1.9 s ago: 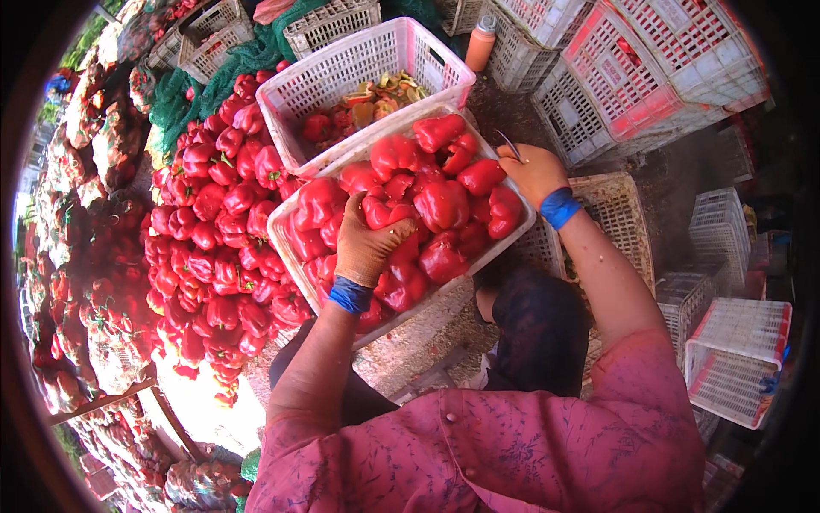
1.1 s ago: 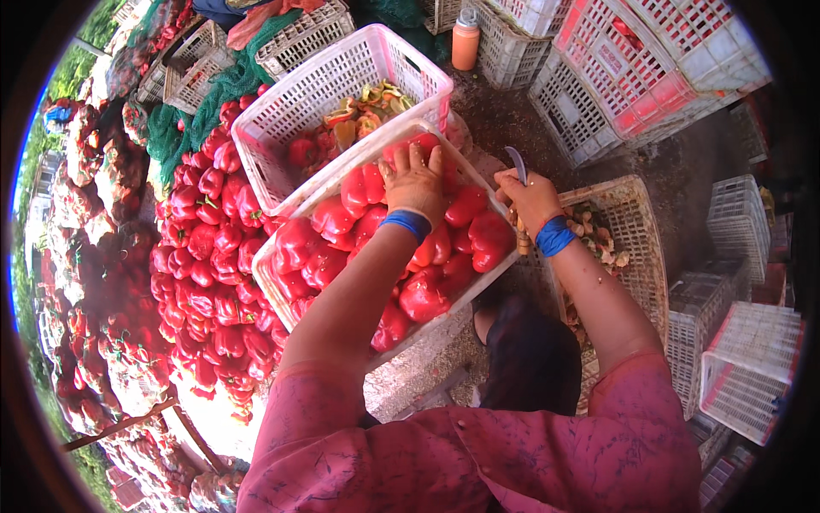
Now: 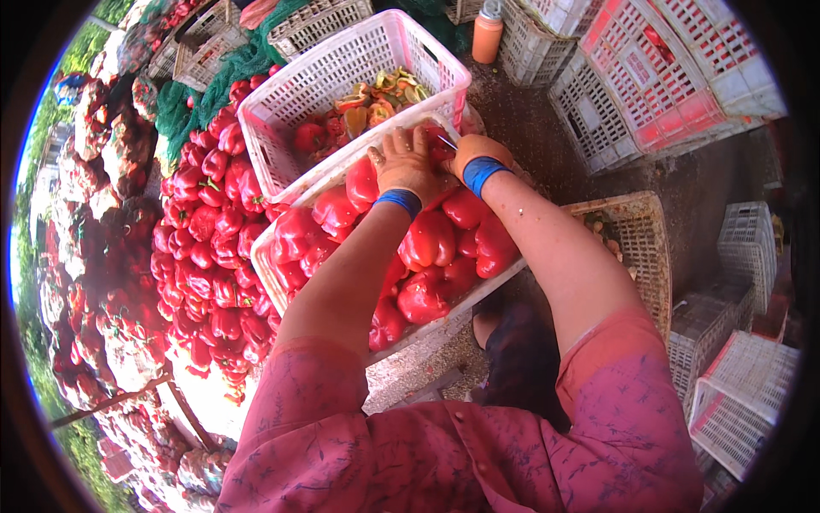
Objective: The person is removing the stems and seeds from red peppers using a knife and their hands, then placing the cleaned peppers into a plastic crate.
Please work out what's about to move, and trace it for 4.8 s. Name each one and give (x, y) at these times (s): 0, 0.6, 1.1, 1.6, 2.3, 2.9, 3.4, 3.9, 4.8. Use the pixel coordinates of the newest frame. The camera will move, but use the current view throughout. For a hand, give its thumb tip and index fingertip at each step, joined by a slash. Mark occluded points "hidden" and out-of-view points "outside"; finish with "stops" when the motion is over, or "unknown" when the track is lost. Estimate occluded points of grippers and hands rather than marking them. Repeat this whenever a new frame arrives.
small curved knife with wooden handle: (451, 145) (486, 138) (538, 193) (477, 257) (366, 277) (356, 272) (356, 254) (339, 289) (350, 273)
red bell pepper with green stem: hidden (222, 321) (222, 321) (230, 314) (198, 320) (263, 294) (239, 285) (237, 289) (294, 300)
cleaned red pepper piece: (436, 145) (413, 151) hidden hidden hidden hidden hidden hidden hidden
left hand: (454, 178)/(417, 124) (440, 191)/(410, 157) (254, 316)/(237, 328) (228, 310)/(246, 326) (207, 316)/(204, 300) (300, 276)/(263, 239) (290, 286)/(244, 236) (282, 290)/(232, 246) (294, 268)/(304, 239)
right hand: (445, 165)/(467, 154) (466, 152)/(483, 151) (516, 147)/(519, 159) (454, 217)/(460, 229) (345, 269)/(356, 265) (335, 244)/(325, 261) (322, 262)/(335, 260) (327, 298)/(343, 297) (303, 302)/(320, 253)

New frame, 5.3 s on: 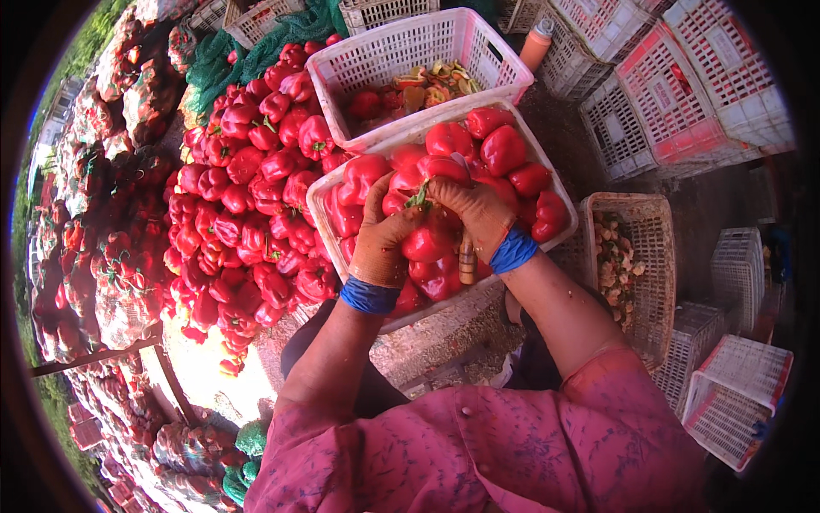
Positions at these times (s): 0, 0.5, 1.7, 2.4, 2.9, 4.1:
red bell pepper with green stem: (429, 215) (423, 200) (423, 211) (425, 208) (295, 215) (256, 202)
torn red pepper half: hidden hidden (443, 151) (455, 152) (463, 169) hidden
pepper core with seeds and stem: hidden hidden (435, 242) (425, 252) (271, 212) (244, 214)
left hand: (416, 213)/(399, 175) (440, 231)/(419, 161) (427, 232)/(428, 197) (410, 244)/(404, 242) (247, 219)/(242, 199) (220, 225)/(223, 204)
right hand: (436, 182)/(429, 201) (442, 159)/(423, 183) (459, 152)/(442, 181) (476, 145)/(452, 153) (456, 172)/(474, 186) (343, 186)/(347, 179)

